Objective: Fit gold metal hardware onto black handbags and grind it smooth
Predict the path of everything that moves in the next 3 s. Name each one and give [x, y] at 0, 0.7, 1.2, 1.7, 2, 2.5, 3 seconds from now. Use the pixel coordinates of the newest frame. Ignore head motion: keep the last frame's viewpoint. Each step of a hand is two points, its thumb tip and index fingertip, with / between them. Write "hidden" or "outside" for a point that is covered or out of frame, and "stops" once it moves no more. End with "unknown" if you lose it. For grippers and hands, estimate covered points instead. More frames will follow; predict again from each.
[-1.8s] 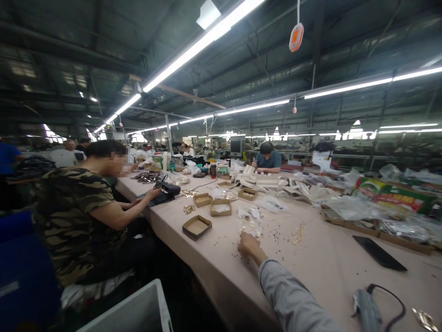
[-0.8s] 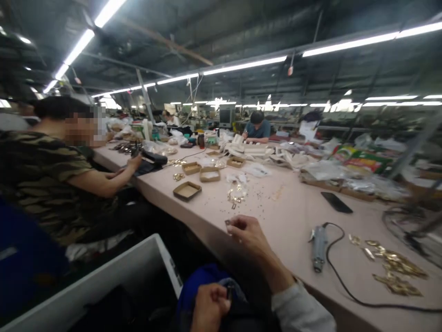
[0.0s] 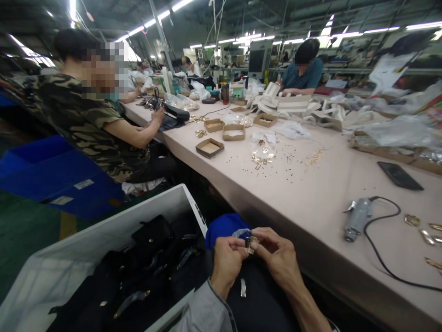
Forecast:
black handbag: [250, 297] [248, 299] [261, 307] [266, 309] [271, 309] [271, 309] [265, 309]
left hand: [251, 250]/[251, 248] [247, 250]/[251, 255] [251, 251]/[255, 253] [249, 251]/[254, 250] [251, 254]/[256, 252] [251, 257]/[255, 248] [250, 254]/[259, 256]
right hand: [252, 243]/[251, 240] [250, 240]/[250, 243] [250, 238]/[252, 243] [252, 241]/[251, 243] [256, 249]/[248, 244] stops

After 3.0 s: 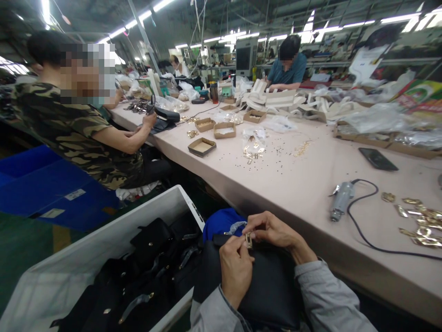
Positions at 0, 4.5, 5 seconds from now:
gray corded rotary tool: [342, 199] [329, 160] [331, 160]
right hand: [250, 238]/[245, 236] [327, 154]/[333, 157] [329, 154]/[336, 157]

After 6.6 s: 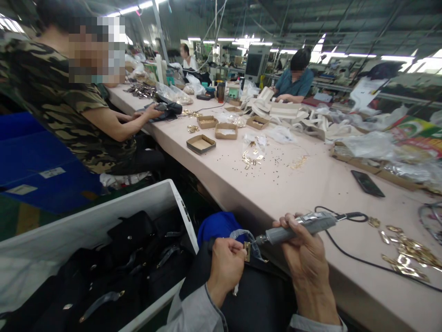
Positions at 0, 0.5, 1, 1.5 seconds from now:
gray corded rotary tool: [300, 229] [300, 230] [297, 231] [274, 230]
left hand: [243, 252]/[247, 252] [242, 253]/[246, 253] [242, 254]/[246, 254] [242, 257]/[247, 262]
right hand: [292, 220]/[299, 217] [289, 222]/[298, 218] [283, 224]/[293, 218] [242, 242]/[253, 221]

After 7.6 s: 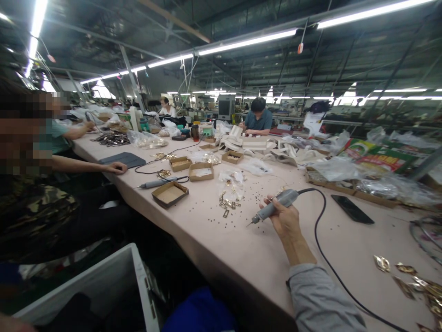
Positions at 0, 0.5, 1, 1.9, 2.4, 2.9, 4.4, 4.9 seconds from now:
gray corded rotary tool: [276, 205] [279, 206] [283, 219] outside outside outside outside outside
right hand: [272, 198]/[277, 197] [276, 199]/[282, 199] [285, 210]/[286, 208] outside outside outside outside outside

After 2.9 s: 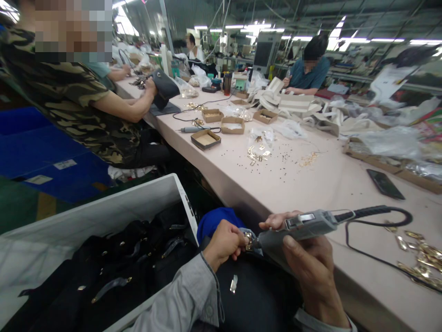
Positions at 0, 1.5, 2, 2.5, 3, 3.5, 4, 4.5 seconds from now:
gray corded rotary tool: [298, 231] [300, 237] [302, 238] [297, 239] [297, 239] [301, 236] [300, 238] [302, 242]
left hand: [248, 241]/[245, 246] [251, 252]/[249, 246] [249, 250]/[247, 246] [249, 251]/[248, 246] [249, 245]/[247, 246] stops
right hand: [289, 237]/[289, 221] [292, 245]/[292, 228] [295, 246]/[294, 227] [285, 248]/[286, 230] [287, 247]/[288, 233] [292, 239]/[299, 223] [290, 241]/[297, 226] [294, 247]/[298, 230]

